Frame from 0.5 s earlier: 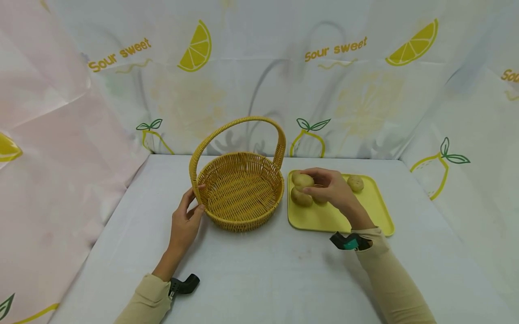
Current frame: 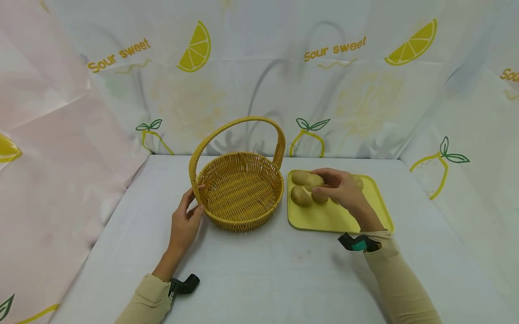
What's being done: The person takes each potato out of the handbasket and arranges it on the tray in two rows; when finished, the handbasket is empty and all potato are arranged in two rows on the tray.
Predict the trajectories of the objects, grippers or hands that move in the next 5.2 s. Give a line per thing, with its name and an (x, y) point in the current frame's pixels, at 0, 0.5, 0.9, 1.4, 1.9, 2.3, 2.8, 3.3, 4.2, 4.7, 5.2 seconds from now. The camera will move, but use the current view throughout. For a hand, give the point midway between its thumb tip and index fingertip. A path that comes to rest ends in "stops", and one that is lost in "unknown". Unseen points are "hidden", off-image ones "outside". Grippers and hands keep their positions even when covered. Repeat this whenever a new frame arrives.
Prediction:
light brown potato: (314, 182) (323, 183) (332, 184) (342, 183) (351, 184) (355, 184) (356, 188) (357, 192) stops
right hand: (308, 182) (318, 182) (326, 183) (336, 183) (345, 182) (351, 181) (352, 186) (352, 190) stops

